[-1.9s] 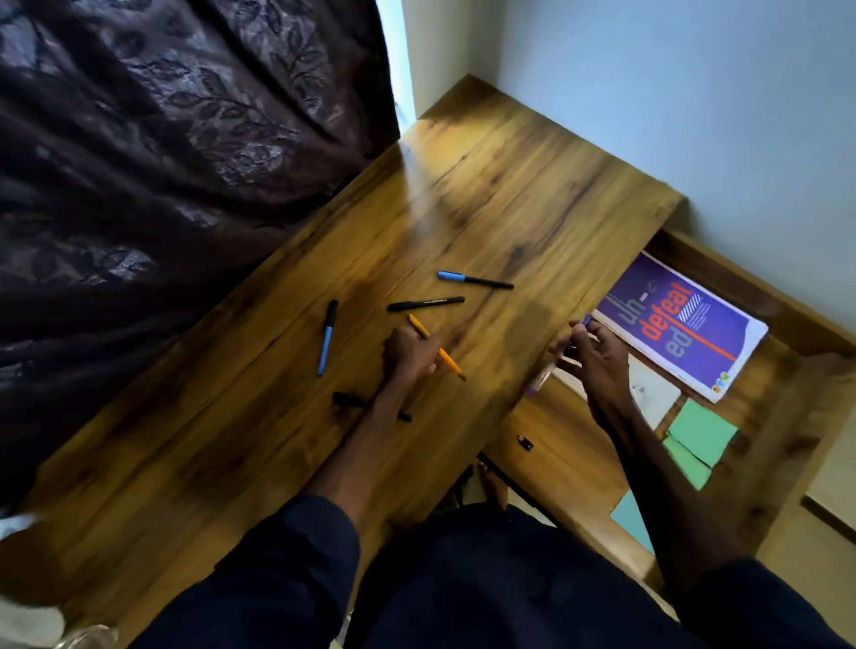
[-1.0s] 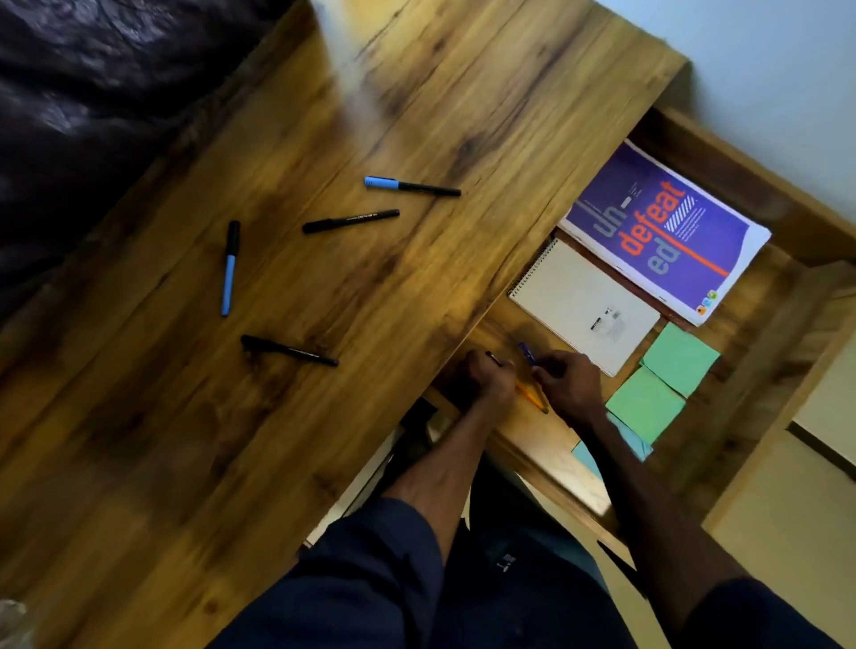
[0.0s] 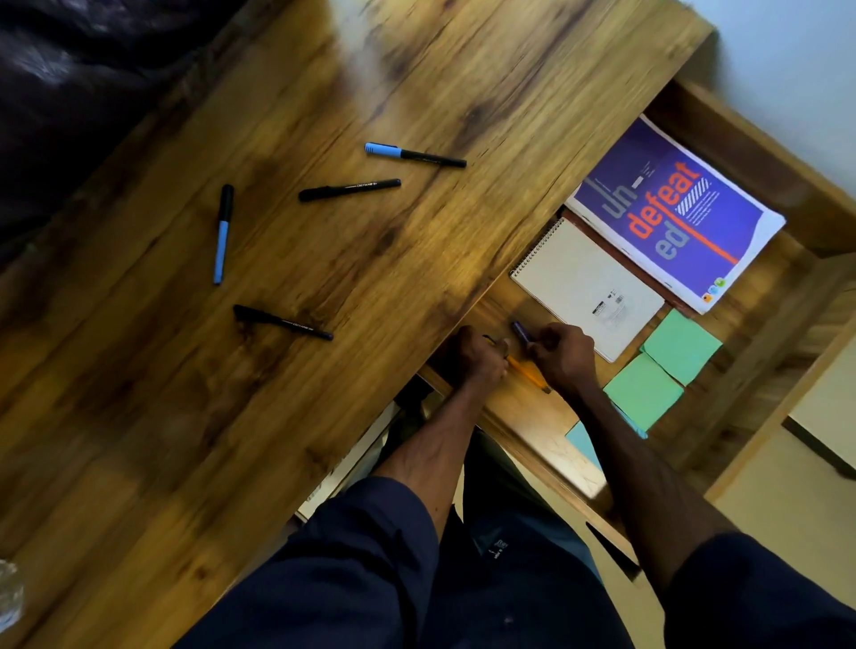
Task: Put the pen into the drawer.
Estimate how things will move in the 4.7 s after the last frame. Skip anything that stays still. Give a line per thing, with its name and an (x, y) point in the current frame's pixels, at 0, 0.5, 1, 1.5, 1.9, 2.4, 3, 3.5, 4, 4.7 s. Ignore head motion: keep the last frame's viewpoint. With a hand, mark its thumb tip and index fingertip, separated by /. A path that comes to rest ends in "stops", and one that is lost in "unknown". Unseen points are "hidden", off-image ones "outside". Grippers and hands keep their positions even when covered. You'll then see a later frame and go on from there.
blue pen with black cap: (222, 234) (222, 234) (222, 234) (222, 234) (222, 234) (222, 234) (222, 229) (324, 249) (509, 332) (525, 362)
black pen: (349, 189) (349, 189) (349, 189) (349, 189) (349, 189) (349, 189) (349, 212) (428, 255) (546, 321) (539, 349)
left hand: (507, 340)/(480, 335) (497, 339)/(483, 340) (497, 338)/(478, 333) (518, 351)/(492, 342) (445, 296)/(446, 299) (273, 243)/(278, 242) (227, 246)/(214, 242) (339, 262)/(318, 244) (519, 314)/(507, 312) (520, 347)/(511, 354)
right hand: (534, 347)/(533, 339) (528, 338)/(517, 326) (531, 347)/(523, 337) (522, 335)/(526, 319) (471, 271)/(475, 263) (362, 215)/(360, 202) (339, 214)/(340, 204) (408, 238)/(415, 216) (540, 305)/(544, 294) (535, 363)/(540, 352)

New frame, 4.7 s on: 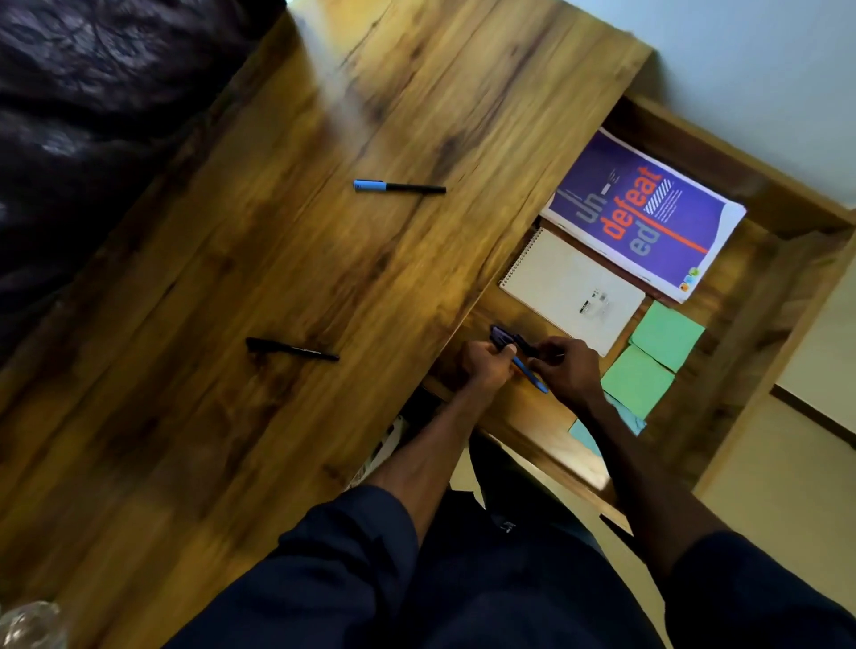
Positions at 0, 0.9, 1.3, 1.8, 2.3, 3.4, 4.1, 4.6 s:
clear pen with purple-blue cap: (508, 336) (508, 336) (508, 336) (508, 336) (524, 319) (539, 325) stops
black pen: (532, 351) (522, 353) (526, 358) (532, 341) (542, 330) (515, 352) (522, 356) (528, 358)
left hand: (514, 350)/(507, 358) (497, 348)/(492, 350) (500, 366)/(481, 356) (495, 359)/(482, 349) (497, 356)/(487, 349) (492, 367)/(484, 357) (451, 307)/(455, 308) (249, 320)/(252, 314)
right hand: (530, 364)/(534, 353) (520, 365)/(524, 349) (520, 362)/(521, 345) (530, 348)/(531, 334) (544, 335)/(541, 327) (515, 352)/(511, 342) (460, 264)/(463, 261) (285, 336)/(298, 323)

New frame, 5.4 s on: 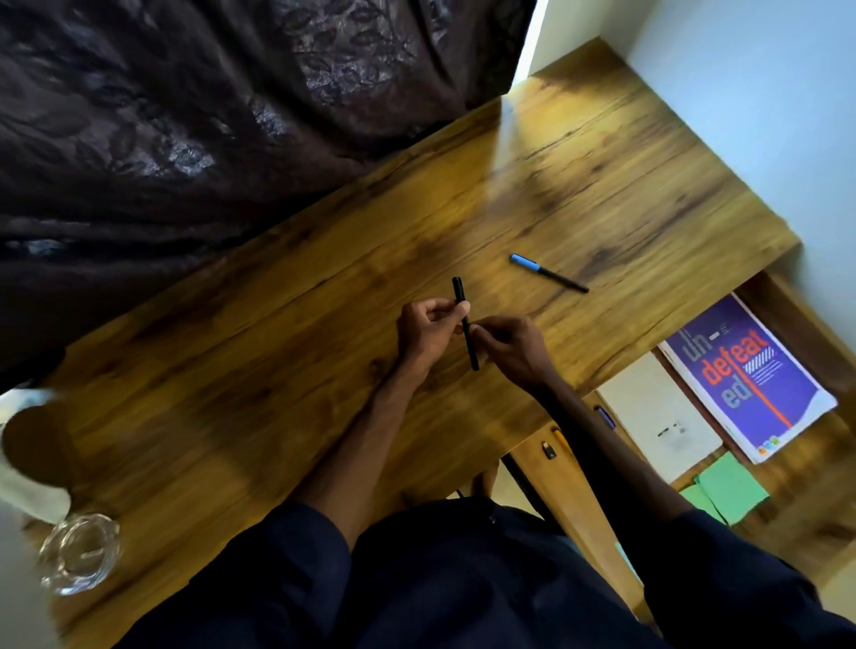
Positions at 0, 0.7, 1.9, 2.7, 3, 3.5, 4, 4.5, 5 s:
black pen: (465, 324) (528, 356) (592, 462) (623, 445) (611, 441) stops
black pen with blue cap: (548, 273) (561, 324) (604, 449) stops
left hand: (467, 306)/(455, 307) (534, 339)/(520, 339) (606, 452)/(591, 442) (625, 447)/(612, 443) (595, 449)/(603, 443) (592, 454)/(589, 441) (591, 459)/(592, 448) (589, 461)/(586, 450) (625, 546)/(626, 540)
right hand: (475, 327)/(468, 331) (572, 339)/(567, 328) (619, 463)/(615, 455) (635, 463)/(636, 451) (626, 458)/(624, 448) (620, 461)/(620, 455) (618, 463)/(617, 455) (632, 453)/(631, 446) (651, 546)/(649, 546)

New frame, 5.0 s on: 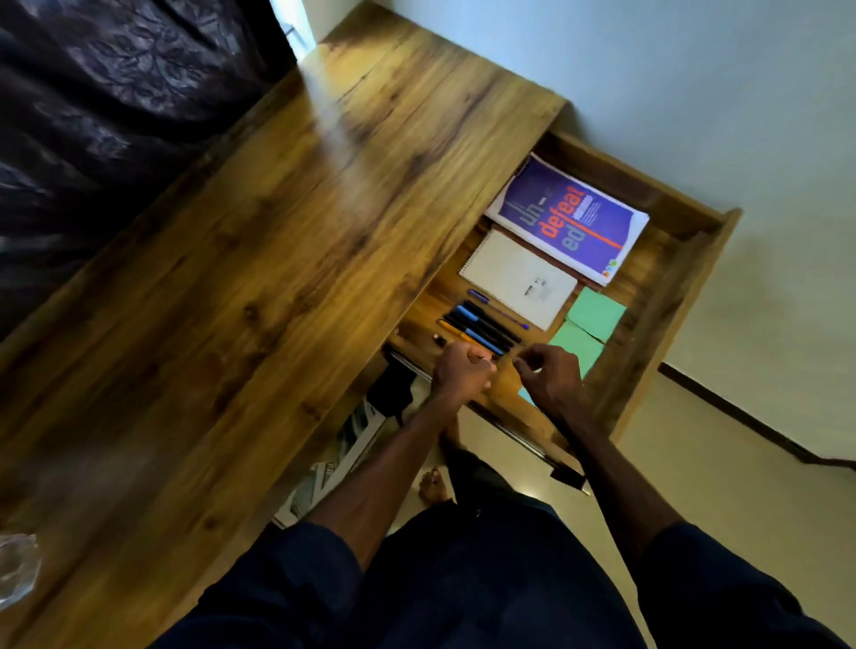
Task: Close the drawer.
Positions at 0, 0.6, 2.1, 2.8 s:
wooden drawer: (562, 301) (562, 301) (505, 260) (468, 237)
left hand: (489, 364)/(490, 360) (565, 427)/(560, 428) (529, 345)/(528, 348) (424, 291)/(433, 292)
right hand: (516, 361)/(516, 362) (566, 413)/(559, 409) (570, 295)/(577, 284) (489, 231)/(485, 225)

